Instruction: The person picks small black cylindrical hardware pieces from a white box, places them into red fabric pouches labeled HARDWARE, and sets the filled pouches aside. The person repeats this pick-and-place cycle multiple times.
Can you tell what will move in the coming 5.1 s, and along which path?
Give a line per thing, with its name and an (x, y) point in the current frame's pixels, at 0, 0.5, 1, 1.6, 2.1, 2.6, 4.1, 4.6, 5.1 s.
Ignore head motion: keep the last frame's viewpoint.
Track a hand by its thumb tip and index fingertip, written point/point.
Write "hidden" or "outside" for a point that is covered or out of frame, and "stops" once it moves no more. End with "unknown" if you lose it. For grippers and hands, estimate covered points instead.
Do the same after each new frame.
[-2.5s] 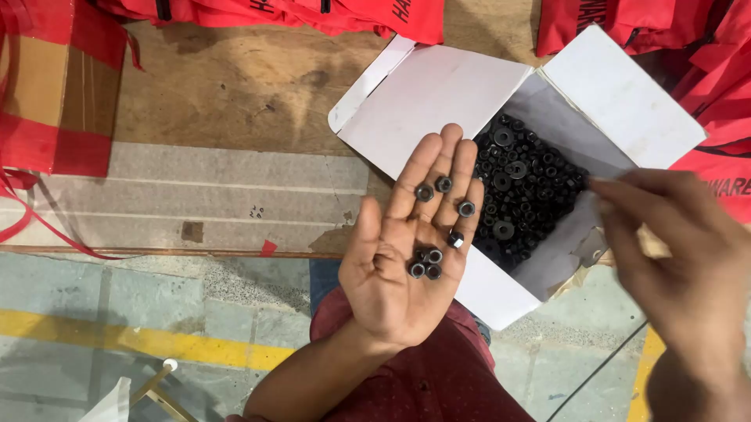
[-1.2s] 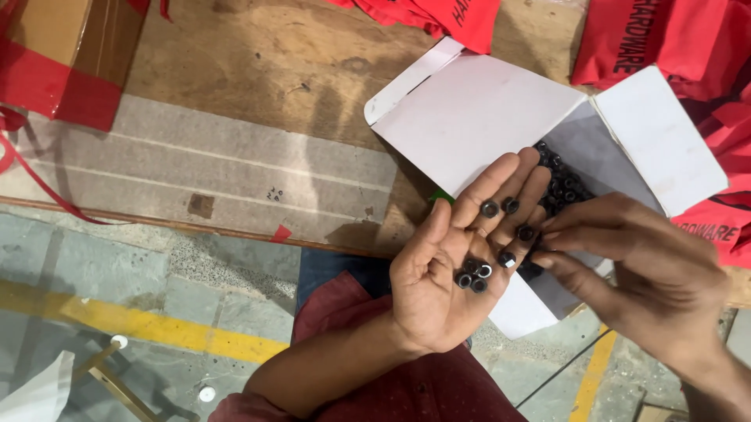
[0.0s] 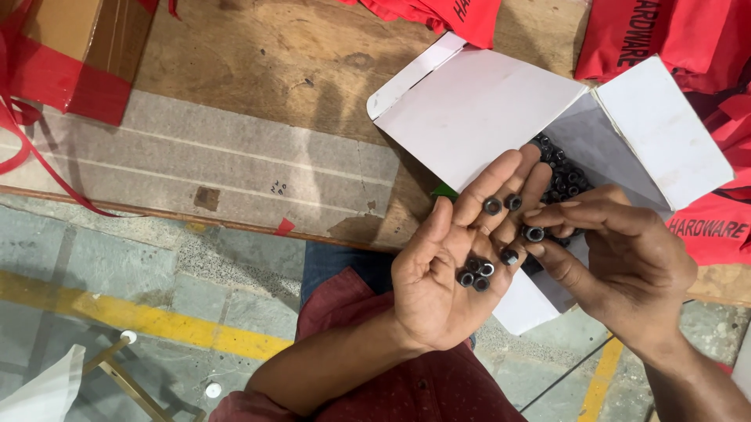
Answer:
first bunch of black nuts: (490, 249) (491, 243) (490, 242) (561, 226) (565, 215) (568, 206) hidden hidden hidden
single black nut: (534, 234) (605, 209) (584, 213) hidden hidden hidden hidden hidden hidden
red HARDWARE zip pouch: hidden hidden hidden hidden outside outside (397, 213) (298, 176) (334, 84)
left hand: (439, 195)/(513, 153) (439, 192)/(511, 152) (440, 191)/(512, 151) (531, 174)/(587, 175) outside outside (399, 69)/outside (305, 148)/(269, 68) (270, 145)/(255, 103)
right hand: (541, 256)/(564, 211) (604, 229)/(632, 201) (585, 230)/(596, 200) (660, 213)/(620, 180) (629, 201)/(592, 177) (600, 185)/(562, 173) (489, 71)/(450, 68) (373, 37)/(374, 48) (395, 18)/(397, 44)

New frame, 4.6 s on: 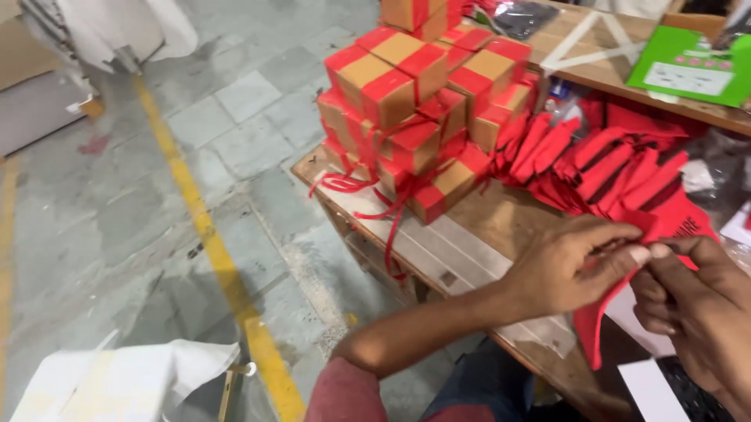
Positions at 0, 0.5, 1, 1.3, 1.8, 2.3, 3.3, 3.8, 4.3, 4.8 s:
first bunch of black nuts: hidden hidden hidden hidden hidden (707, 338) (624, 311) hidden hidden hidden
red HARDWARE zip pouch: (608, 281) (612, 267) (624, 264) (617, 285) (598, 300) (601, 284) (621, 290) (622, 287) (625, 286) (693, 279)
left hand: (641, 264)/(629, 240) (602, 265)/(600, 250) (596, 273)/(598, 229) (613, 315)/(614, 282) (602, 324)/(588, 307) (561, 300)/(579, 265) (593, 318)/(599, 296) (605, 323)/(608, 290) (602, 310)/(615, 269) (713, 324)/(726, 254)
right hand: (657, 254)/(651, 259) (641, 262)/(636, 276) unknown

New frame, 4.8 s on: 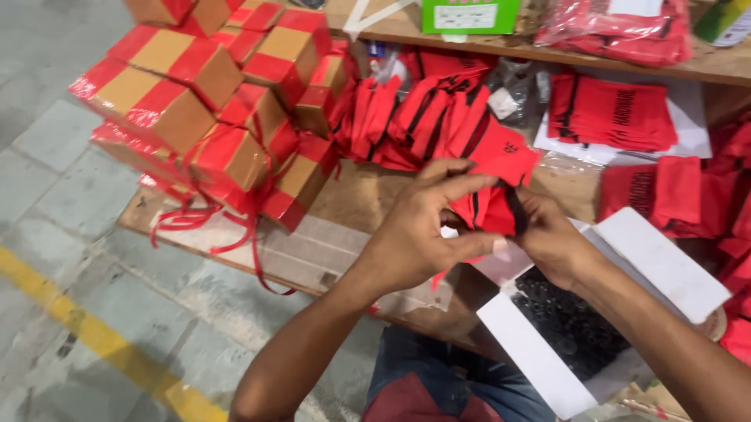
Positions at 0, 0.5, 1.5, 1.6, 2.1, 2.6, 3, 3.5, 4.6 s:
red HARDWARE zip pouch: (483, 205) (560, 137) hidden hidden hidden hidden hidden hidden hidden
second bunch of black nuts: hidden hidden hidden hidden hidden hidden hidden (606, 342) (657, 342)
left hand: (498, 246)/(491, 179) (449, 245)/(453, 208) (509, 352)/(559, 332) (510, 354)/(561, 333) (510, 342)/(563, 324) (510, 347)/(563, 327) (513, 352)/(563, 330) (511, 351)/(565, 328) (546, 279)/(592, 275)
right hand: (510, 241)/(483, 199) (580, 139)/(574, 141) (626, 337)/(597, 285) (634, 336)/(594, 287) (601, 382)/(601, 328) (593, 386)/(579, 334) (596, 376)/(579, 350) (612, 330)/(598, 329) (634, 300)/(596, 292)

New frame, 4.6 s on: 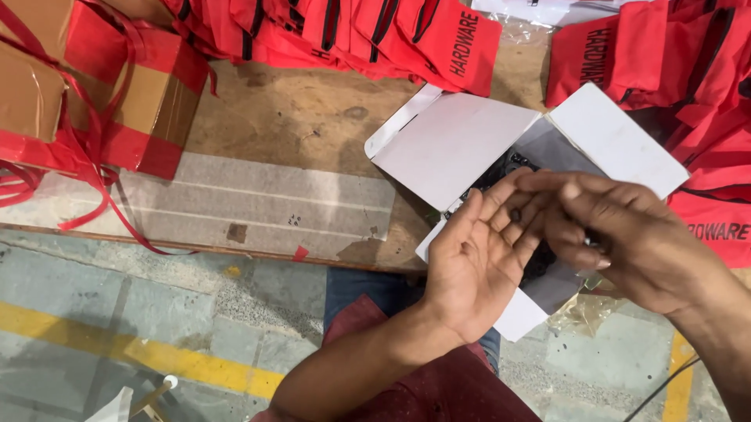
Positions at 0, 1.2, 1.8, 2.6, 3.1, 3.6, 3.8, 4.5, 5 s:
second bunch of black nuts: (590, 240) (508, 226) (510, 226) (498, 216) stops
left hand: (470, 191)/(525, 174) (461, 190)/(526, 173) (466, 191)/(529, 173) (452, 190)/(511, 161) (457, 190)/(516, 183) (451, 188)/(513, 164) stops
right hand: (571, 195)/(528, 190) (558, 212)/(522, 215) (590, 200)/(547, 183) (598, 216)/(570, 192) (561, 220)/(522, 185) (604, 196)/(562, 177) (611, 202)/(575, 182) (604, 235)/(577, 204) (602, 210)/(573, 197)

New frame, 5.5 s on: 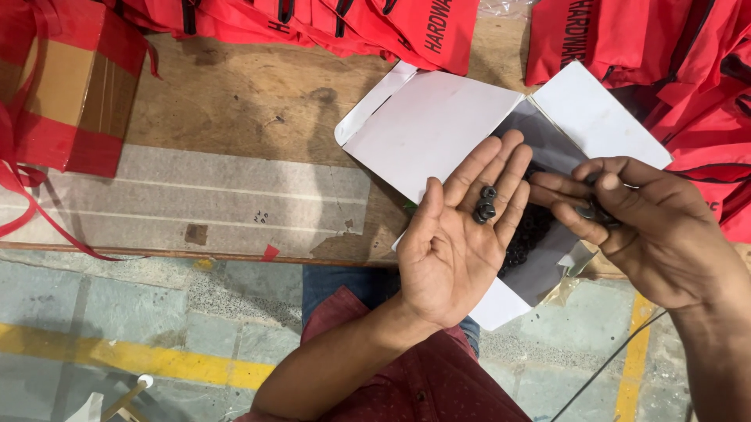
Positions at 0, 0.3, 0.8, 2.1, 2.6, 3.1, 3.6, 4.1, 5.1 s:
second bunch of black nuts: (485, 204) (486, 204) (490, 206) (493, 207) (495, 210) (488, 213) (492, 215) (500, 215) (531, 192)
left hand: (432, 177)/(496, 140) (431, 177)/(495, 139) (434, 177)/(501, 141) (433, 176)/(503, 141) (436, 179)/(503, 143) (453, 183)/(500, 146) (450, 179)/(513, 139) (458, 178)/(522, 137) outside
right hand: (610, 176)/(579, 178) (597, 187)/(565, 194) (632, 158)/(575, 172) (608, 243)/(577, 157) (688, 181)/(607, 143) (655, 202)/(551, 147) (679, 211)/(634, 185) (629, 211)/(590, 182) (559, 178)/(527, 166)

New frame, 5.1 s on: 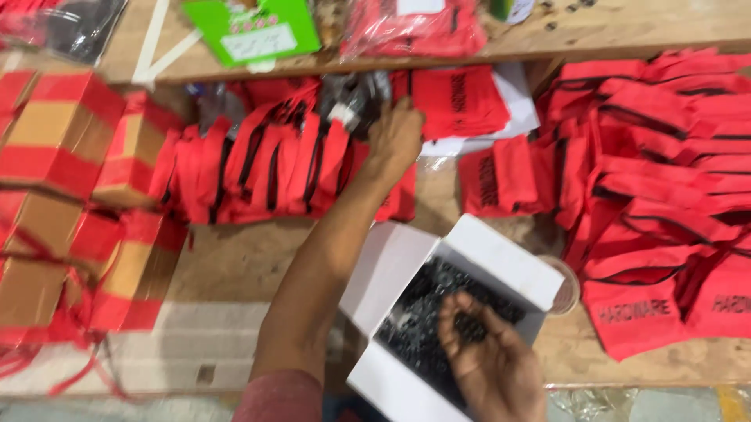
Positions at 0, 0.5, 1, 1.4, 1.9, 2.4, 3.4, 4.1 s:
second bunch of black nuts: (469, 327) (454, 328) hidden hidden hidden hidden hidden (352, 348)
red HARDWARE zip pouch: (454, 100) (457, 92) (389, 187) (318, 326) (328, 304) (309, 326) (328, 322) (309, 324)
left hand: (410, 136)/(418, 125) (419, 119)/(421, 95) (382, 175)/(392, 167) (299, 344)/(320, 307) (307, 372)/(321, 338) (282, 349)/(266, 332) (303, 357)/(301, 350) (299, 367)/(288, 335)
right hand: (488, 313)/(462, 305) (474, 317)/(447, 305) (479, 306)/(461, 312) (416, 316)/(393, 329) (335, 329)/(338, 325) (341, 327)/(353, 330) (368, 321)/(370, 328) (341, 324)/(322, 326)

